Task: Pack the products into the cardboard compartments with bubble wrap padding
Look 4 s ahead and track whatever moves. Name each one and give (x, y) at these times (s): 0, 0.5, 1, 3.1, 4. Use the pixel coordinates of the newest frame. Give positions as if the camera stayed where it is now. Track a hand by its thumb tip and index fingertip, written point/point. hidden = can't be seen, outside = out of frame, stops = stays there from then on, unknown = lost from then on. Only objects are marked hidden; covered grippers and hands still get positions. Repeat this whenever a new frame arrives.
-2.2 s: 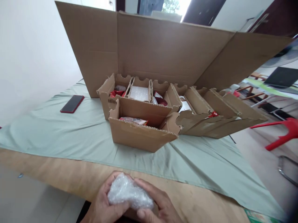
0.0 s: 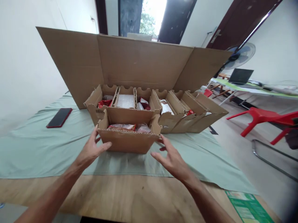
cardboard box with red snack packets: (129, 131) (108, 155) (115, 151) (62, 137) (78, 116)
left hand: (110, 139)/(102, 124) (88, 185)/(81, 166) (94, 181)/(85, 162) unknown
right hand: (154, 148)/(155, 135) (134, 165)/(134, 147) (136, 168)/(137, 152) (76, 139)/(77, 121) (86, 146)/(88, 132)

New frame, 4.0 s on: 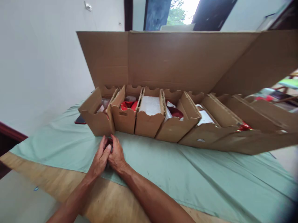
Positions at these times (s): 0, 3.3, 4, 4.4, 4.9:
cardboard box with Super Meal packet: hidden (292, 163) (212, 168) (218, 167) outside
left hand: (109, 143)/(104, 135) (130, 156)/(127, 143) (151, 169)/(149, 152) (164, 178)/(161, 152) outside
right hand: (105, 149)/(107, 134) outside (208, 135)/(196, 137) outside/(281, 156) outside

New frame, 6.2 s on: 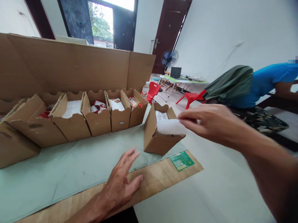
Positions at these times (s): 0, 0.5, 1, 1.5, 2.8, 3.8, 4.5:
cardboard box with Super Meal packet: (162, 131) (162, 131) (161, 116) (154, 106) (148, 99) stops
long bubble wrap strip: (170, 127) (107, 157) (99, 164) (98, 164) (105, 158) (108, 160) (108, 160)
left hand: (139, 175)/(141, 153) (113, 156)/(112, 153) (102, 158)/(101, 158) (102, 157)/(99, 158) (78, 168)/(80, 170) (50, 165)/(53, 158) (86, 161)/(89, 160)
right hand: (175, 124)/(174, 129) (172, 140)/(175, 124) (174, 116)/(177, 117) (160, 107)/(162, 106) (97, 135)/(100, 139) unknown

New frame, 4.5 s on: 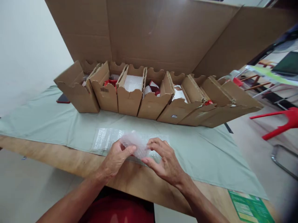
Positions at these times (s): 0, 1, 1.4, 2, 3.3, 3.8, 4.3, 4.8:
small bubble wrap sheet: (135, 146) (135, 152) (127, 135) (127, 135) (127, 135) (127, 135) hidden hidden
bubble wrap sheet: hidden hidden hidden hidden hidden (191, 77) (123, 142) (118, 159)
left hand: (137, 145)/(137, 143) (129, 152)/(131, 142) (102, 135)/(99, 122) (123, 146)/(129, 141) (123, 146)/(128, 145) (123, 146)/(128, 141) (118, 142)/(117, 130) (106, 158)/(111, 147)
right hand: (141, 155)/(145, 152) (152, 145)/(153, 154) (201, 93)/(195, 97) (177, 82)/(175, 84) (168, 79)/(171, 78) (209, 72)/(222, 57) (135, 147)/(131, 146) (159, 145)/(151, 136)

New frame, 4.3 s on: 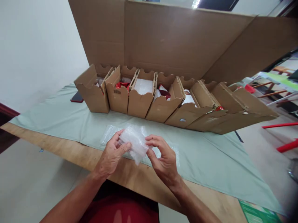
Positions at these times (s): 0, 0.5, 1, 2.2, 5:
bubble wrap sheet: (135, 142) (132, 158) (145, 152) (159, 128) hidden
large bubble wrap sheet: (143, 86) (143, 86) (143, 86) (143, 86) (162, 137)
left hand: (131, 142)/(128, 131) (122, 155)/(125, 146) (124, 145)/(128, 139) (131, 141)/(130, 126) (109, 136)/(110, 135)
right hand: (147, 147)/(144, 146) (170, 148)/(161, 139) (172, 148)/(176, 138) (171, 139)/(171, 139) (191, 128)/(184, 135)

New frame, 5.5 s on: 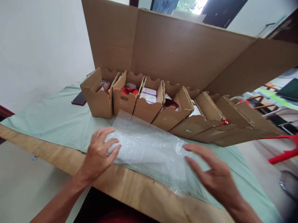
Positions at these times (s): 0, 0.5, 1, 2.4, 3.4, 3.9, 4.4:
crumpled bubble wrap wad: (105, 85) (105, 85) (105, 85) (105, 85) (105, 85) (105, 85) (103, 77)
large bubble wrap sheet: (149, 149) (139, 139) stops
small bubble wrap sheet: (130, 86) (130, 86) (133, 75) (146, 167) (140, 145) stops
left hand: (118, 144)/(120, 142) (127, 156)/(127, 150) (129, 156)/(128, 149) (132, 158)/(126, 161) (142, 159)/(142, 150) (142, 165)/(141, 150) (143, 164)/(141, 150)
right hand: (183, 157)/(180, 148) (147, 85)/(143, 87) (140, 69)/(140, 71) (173, 162)/(174, 172) (105, 81)/(104, 81) (112, 71)/(112, 74) (106, 75)/(107, 75)

